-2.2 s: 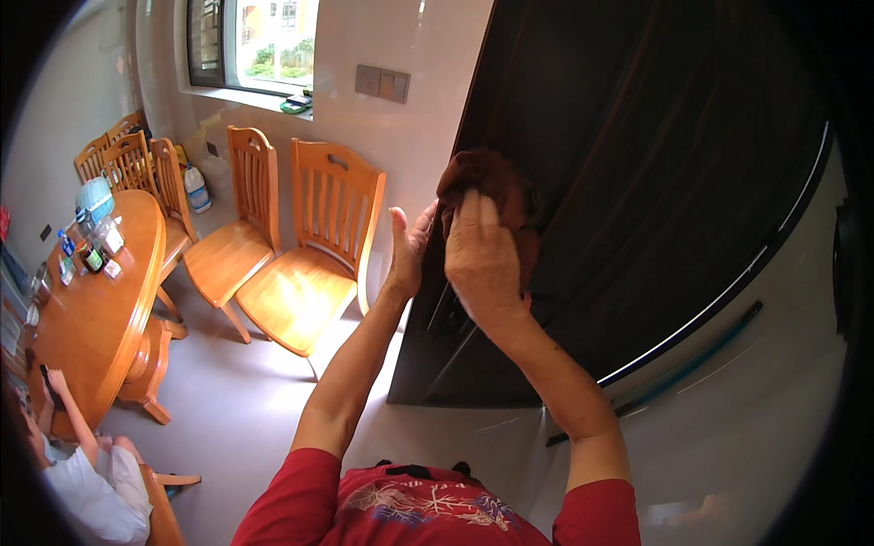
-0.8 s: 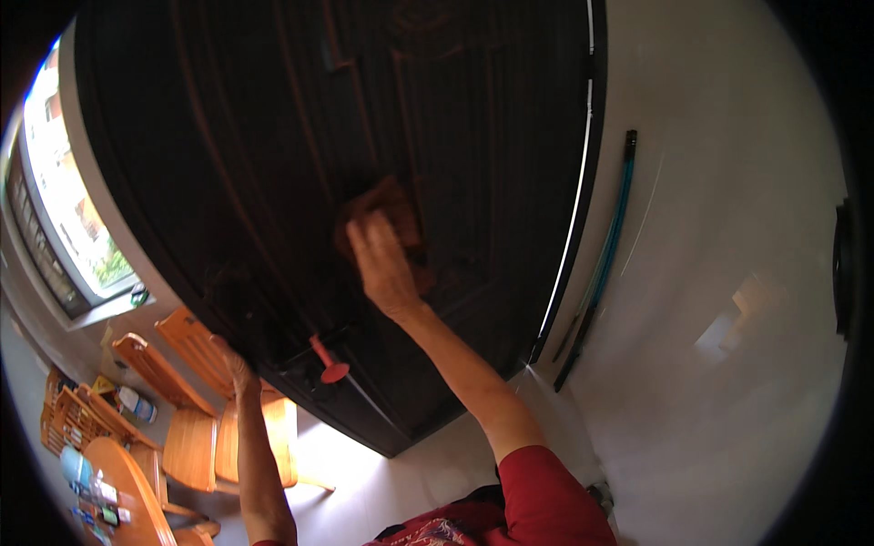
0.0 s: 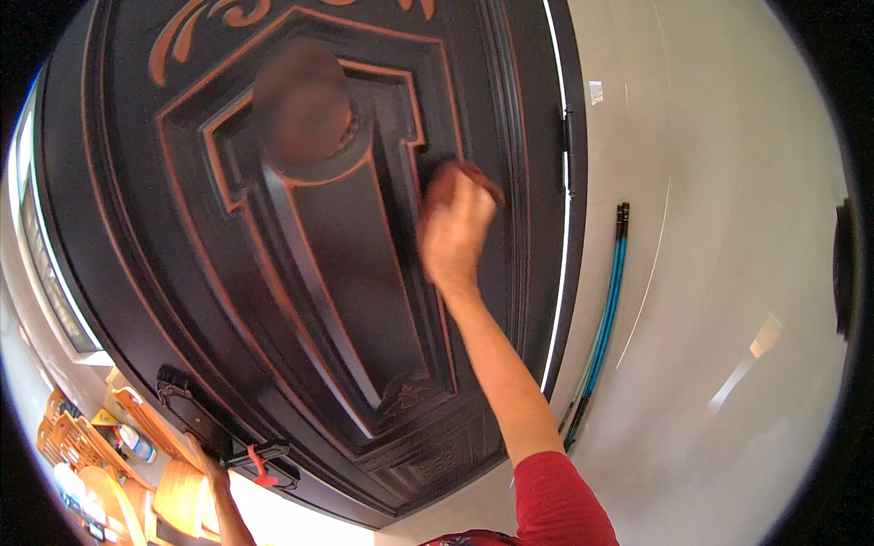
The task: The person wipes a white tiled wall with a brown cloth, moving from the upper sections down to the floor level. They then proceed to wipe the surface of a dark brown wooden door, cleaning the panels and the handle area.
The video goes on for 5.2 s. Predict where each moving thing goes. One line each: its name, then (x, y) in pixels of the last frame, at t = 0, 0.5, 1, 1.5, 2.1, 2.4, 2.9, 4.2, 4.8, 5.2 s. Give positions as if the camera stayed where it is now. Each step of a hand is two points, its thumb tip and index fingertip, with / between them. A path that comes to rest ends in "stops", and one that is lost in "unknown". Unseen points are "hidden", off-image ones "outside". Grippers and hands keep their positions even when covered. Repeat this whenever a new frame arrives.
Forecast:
brown cloth: (455, 202) (488, 254) (524, 293) (536, 267) (490, 329) (460, 321) (515, 383) (495, 407) (355, 421) (349, 467)
left hand: (189, 436)/(193, 425) (193, 436)/(179, 433) (197, 429)/(185, 423) (217, 456)/(208, 440) (224, 446)/(235, 434) (233, 453)/(224, 428) (230, 471)/(229, 457) (253, 465)/(249, 451) (273, 468)/(282, 457) (276, 468)/(289, 465)
right hand: (449, 208)/(462, 176) (469, 257)/(495, 239) (538, 271)/(553, 257) (536, 256)/(554, 249) (460, 319)/(486, 303) (425, 327)/(445, 311) (493, 386)/(517, 376) (478, 404)/(500, 395) (340, 439)/(342, 428) (351, 479)/(341, 475)

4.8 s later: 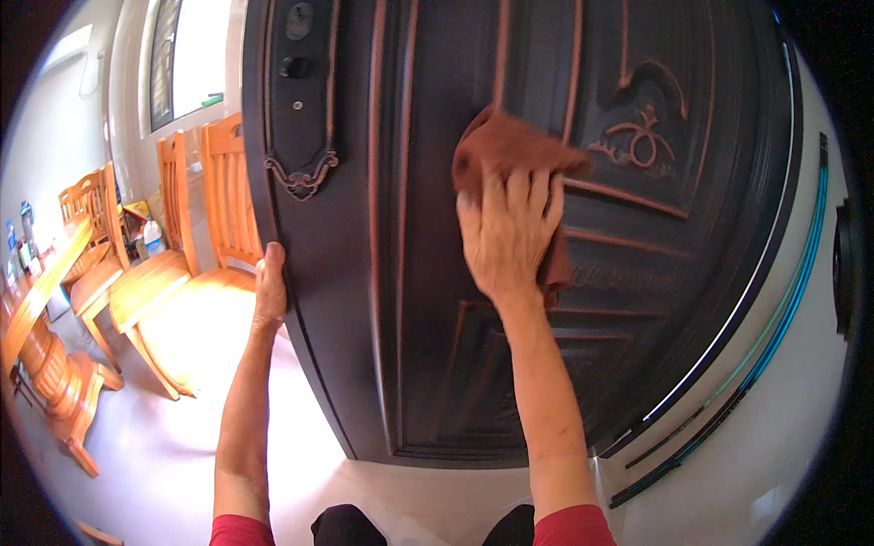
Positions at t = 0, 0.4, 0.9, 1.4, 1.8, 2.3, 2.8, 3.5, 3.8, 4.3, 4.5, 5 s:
brown cloth: (515, 171) (400, 320) (333, 159) (340, 406) (395, 348) (672, 238) (656, 377) (695, 323) (621, 412) (546, 454) (588, 434) (516, 323)
left hand: (270, 239)/(295, 250) (275, 239)/(300, 261) (255, 240)/(289, 237) (253, 247)/(285, 244) (242, 246)/(279, 236) (227, 245)/(237, 233) (208, 237)/(230, 231) (217, 262)/(235, 256) (211, 260)/(224, 257) (215, 263)/(222, 257) (215, 265)/(225, 257) (215, 268)/(231, 261)
right hand: (454, 206)/(474, 180) (386, 347)/(375, 327) (310, 219)/(307, 201) (338, 420)/(326, 405) (401, 363)/(395, 347) (657, 236)/(664, 233) (654, 364)/(676, 366) (702, 310)/(716, 301) (641, 394)/(652, 397) (574, 440)/(570, 449) (597, 414)/(600, 423) (485, 323)/(500, 289)

